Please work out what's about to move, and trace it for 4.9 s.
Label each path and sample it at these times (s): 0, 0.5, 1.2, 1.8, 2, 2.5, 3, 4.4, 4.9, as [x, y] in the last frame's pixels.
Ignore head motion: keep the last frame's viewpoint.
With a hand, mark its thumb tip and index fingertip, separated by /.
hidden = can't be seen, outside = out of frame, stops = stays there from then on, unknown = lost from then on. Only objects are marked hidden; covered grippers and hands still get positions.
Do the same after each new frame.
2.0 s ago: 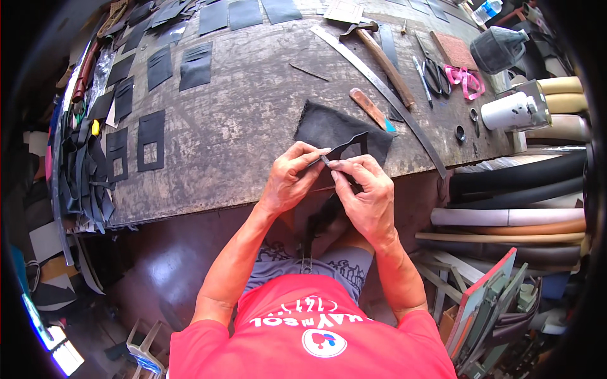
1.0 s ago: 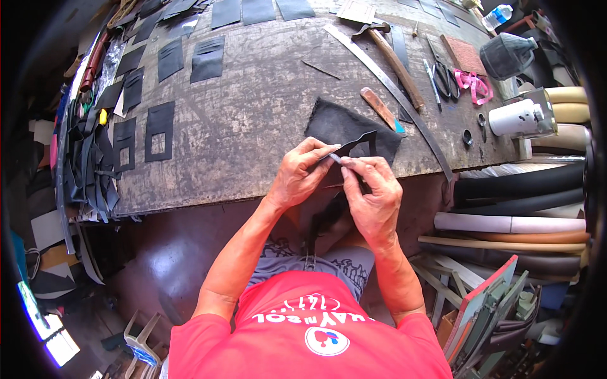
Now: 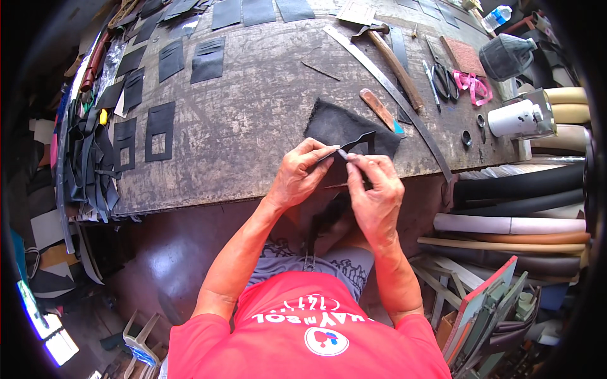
black leather card holder panel with window cutout: [341, 153] [342, 154] [346, 151] [273, 168] [254, 164] [269, 151] [272, 142] [277, 144] [278, 143]
small thin metal-tipped applicator: [345, 156] [352, 151] [366, 142] [476, 152] [468, 145] [480, 147] [336, 135] [281, 117] [284, 110]
left hand: [329, 161]/[337, 147] [330, 161]/[337, 148] [328, 163]/[337, 148] [261, 152]/[267, 143] [238, 161]/[236, 143] [257, 150]/[237, 126] [256, 135]/[252, 118] [264, 139]/[264, 122] [264, 139]/[263, 121]
right hand: [351, 169]/[352, 158] [358, 161]/[359, 152] [374, 150]/[375, 143] [476, 153]/[477, 148] [470, 147]/[470, 144] [478, 145]/[478, 141] [346, 144]/[343, 133] [290, 123]/[286, 113] [291, 118]/[288, 110]

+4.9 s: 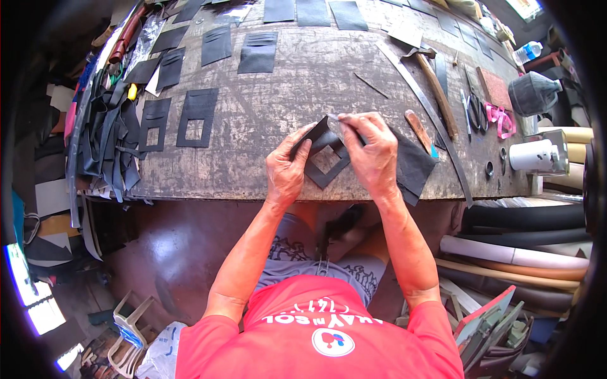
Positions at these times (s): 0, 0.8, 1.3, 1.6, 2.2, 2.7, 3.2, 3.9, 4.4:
black leather card holder panel with window cutout: [322, 150] [305, 147] [306, 153] [316, 157] [318, 156] [318, 155] [321, 161] [318, 155] [321, 159]
small thin metal-tipped applicator: [338, 118] [493, 177] [488, 172] [496, 173] [312, 151] [310, 153] [341, 131] [312, 151] [366, 126]
left hand: [309, 143]/[311, 125] [284, 132]/[290, 126] [288, 141]/[293, 134] [302, 143]/[306, 133] [309, 149]/[314, 134] [310, 148]/[314, 133] [311, 148]/[316, 134] [309, 148]/[314, 133] [306, 145]/[311, 131]
right hand: [343, 128]/[342, 119] [493, 180]/[494, 176] [491, 175]/[492, 173] [495, 175]/[495, 170] [322, 162]/[321, 150] [321, 164]/[319, 153] [347, 143]/[347, 133] [324, 162]/[321, 150] [374, 136]/[375, 128]

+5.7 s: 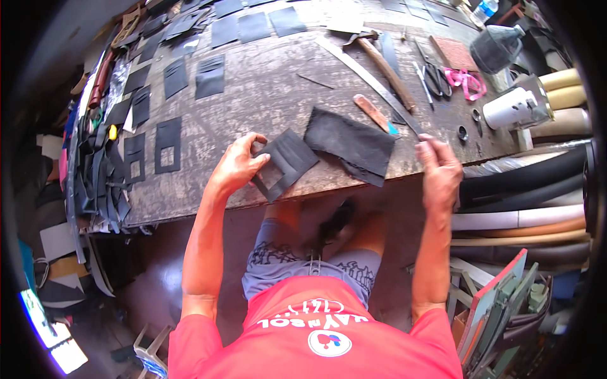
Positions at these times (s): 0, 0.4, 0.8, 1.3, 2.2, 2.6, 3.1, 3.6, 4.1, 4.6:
small thin metal-tipped applicator: [418, 136] [292, 144] [311, 135] [310, 128] [299, 144] [295, 147] [430, 133] [468, 138] [427, 131] [271, 173]
left hand: [268, 158]/[266, 144] [269, 168]/[260, 149] [275, 165]/[273, 152] [279, 171]/[278, 157] [277, 172]/[277, 158] [277, 172]/[277, 158] [271, 170]/[272, 156] [266, 170]/[268, 157] [272, 168]/[272, 153] [277, 168]/[276, 151]
right hand: [424, 146]/[424, 137] [298, 151]/[296, 142] [316, 143]/[315, 134] [318, 135]/[315, 126] [311, 147]/[307, 140] [307, 152]/[303, 144] [431, 141]/[432, 134] [470, 140]/[470, 137] [430, 139]/[428, 132] [284, 180]/[279, 170]

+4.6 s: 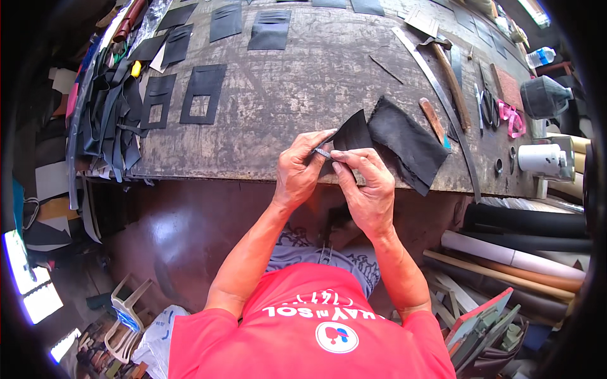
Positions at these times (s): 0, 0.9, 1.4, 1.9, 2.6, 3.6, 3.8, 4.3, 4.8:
small thin metal-tipped applicator: [326, 154] [344, 136] [333, 146] [354, 152] [498, 170] [357, 126] [348, 134] [359, 125] [346, 138]
left hand: [327, 149]/[331, 130] [326, 148]/[330, 131] [325, 148]/[331, 130] [322, 147]/[329, 130] [307, 142]/[311, 128] [325, 150]/[330, 133] stops
right hand: [339, 165]/[337, 153] [352, 149]/[352, 138] [344, 156]/[344, 145] [369, 164]/[370, 153] [500, 174]/[500, 172] [365, 138]/[364, 126] [360, 144]/[359, 135] [369, 133]/[368, 125] [357, 147]/[356, 138]

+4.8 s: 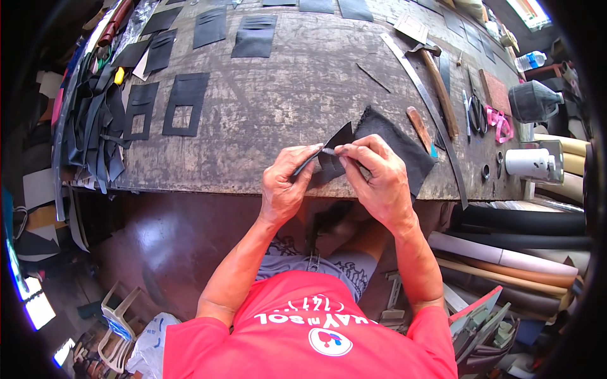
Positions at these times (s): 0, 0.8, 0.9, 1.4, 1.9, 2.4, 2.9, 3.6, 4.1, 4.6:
black leather card holder panel with window cutout: [327, 158] [326, 159] [327, 155] [328, 155] [330, 157] [291, 141] [295, 135] [300, 128] [294, 130] [293, 130]
small thin metal-tipped applicator: [332, 152] [330, 152] [316, 168] [306, 175] [373, 120] [488, 183] [486, 179] [334, 117] [288, 113] [287, 112]
left hand: [313, 164]/[318, 147] [313, 164]/[319, 146] [313, 164]/[319, 146] [314, 164]/[319, 145] [308, 159]/[313, 144] [275, 114]/[277, 114] [279, 132]/[273, 118] [283, 118]/[282, 103] stops
right hand: [344, 161]/[342, 152] [339, 166]/[338, 155] [330, 178]/[329, 167] [320, 187]/[319, 176] [384, 129]/[384, 121] [491, 187]/[492, 183] [490, 181]/[490, 178] [345, 129]/[343, 116] [300, 126]/[297, 112] [301, 126]/[296, 112]

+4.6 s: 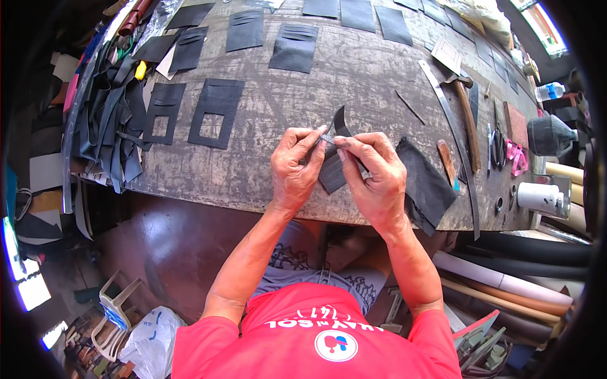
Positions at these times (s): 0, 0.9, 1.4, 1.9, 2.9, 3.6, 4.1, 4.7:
small thin metal-tipped applicator: [331, 139] [332, 135] [347, 114] [346, 116] [355, 110] [354, 115] [351, 121] [365, 107]
right hand: [343, 156]/[342, 142] [349, 143]/[347, 132] [359, 125]/[355, 116] [360, 124]/[357, 117] [367, 118]/[364, 110] [365, 125]/[362, 115] [363, 128]/[361, 120] [377, 116]/[376, 109]

